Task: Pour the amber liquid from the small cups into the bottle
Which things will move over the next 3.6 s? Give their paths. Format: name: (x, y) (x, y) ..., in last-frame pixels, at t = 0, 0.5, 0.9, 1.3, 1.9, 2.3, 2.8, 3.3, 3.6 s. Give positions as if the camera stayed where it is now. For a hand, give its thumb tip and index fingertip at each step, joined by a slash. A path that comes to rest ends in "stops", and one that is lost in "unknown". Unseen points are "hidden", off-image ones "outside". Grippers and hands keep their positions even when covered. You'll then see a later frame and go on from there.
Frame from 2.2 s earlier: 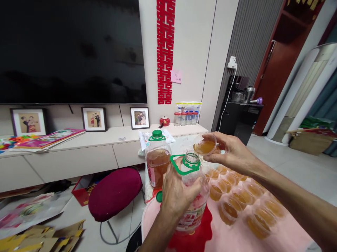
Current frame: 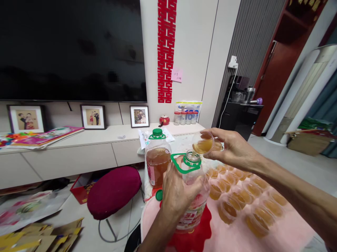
small clear plastic cup: (204, 143) (204, 143) (203, 143) (203, 143) (202, 143) (201, 142) (199, 142) (196, 143) (195, 143)
right hand: (206, 152)/(200, 138) (205, 152)/(200, 137) (204, 151)/(199, 136) (205, 150)/(198, 135) (204, 147)/(197, 133) (205, 146)/(195, 133) (208, 146)/(193, 134) (206, 141)/(187, 136) (209, 141)/(186, 136)

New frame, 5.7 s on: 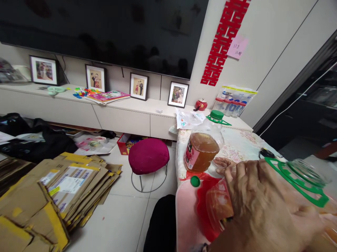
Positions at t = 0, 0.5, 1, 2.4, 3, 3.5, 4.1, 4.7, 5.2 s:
small clear plastic cup: outside outside outside (289, 240) outside outside outside outside outside

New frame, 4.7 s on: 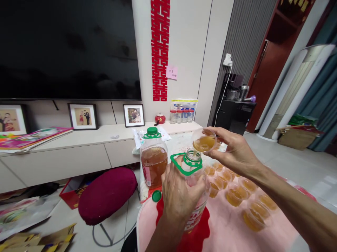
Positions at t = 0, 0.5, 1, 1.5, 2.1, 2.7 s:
small clear plastic cup: (205, 141) (203, 140) (202, 140) (202, 140) (200, 141) (197, 142)
right hand: (207, 148)/(203, 133) (207, 145)/(202, 131) (207, 145)/(201, 131) (208, 143)/(200, 131) (208, 143)/(198, 131) (214, 139)/(195, 131)

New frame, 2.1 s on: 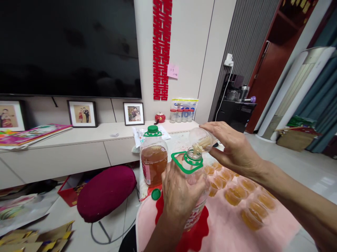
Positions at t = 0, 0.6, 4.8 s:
right hand: (209, 142)/(200, 130) (215, 138)/(196, 130) (217, 202)/(221, 190)

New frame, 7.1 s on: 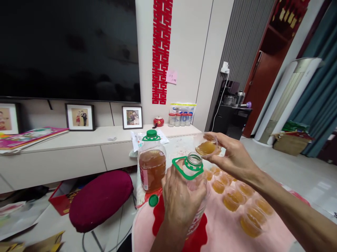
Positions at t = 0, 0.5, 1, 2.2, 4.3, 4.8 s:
small clear plastic cup: (207, 145) (204, 145) (203, 145) (196, 145) hidden hidden
right hand: (206, 152)/(203, 137) (207, 149)/(202, 135) (211, 149)/(201, 136) (208, 141)/(191, 135) unknown

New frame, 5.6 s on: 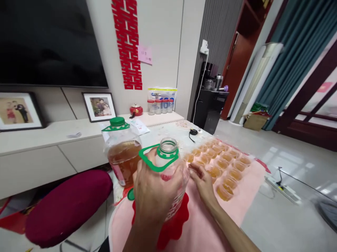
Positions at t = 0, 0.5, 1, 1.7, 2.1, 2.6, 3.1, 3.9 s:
small clear plastic cup: hidden (183, 163) (183, 163) (195, 140) (188, 131) (181, 129) (180, 130) (177, 129)
right hand: (189, 169)/(189, 164) (178, 161)/(181, 159) (179, 157)/(181, 157) (189, 146)/(193, 131) (184, 141)/(186, 121) (181, 135)/(179, 118) (184, 133)/(179, 117) (187, 130)/(174, 117)

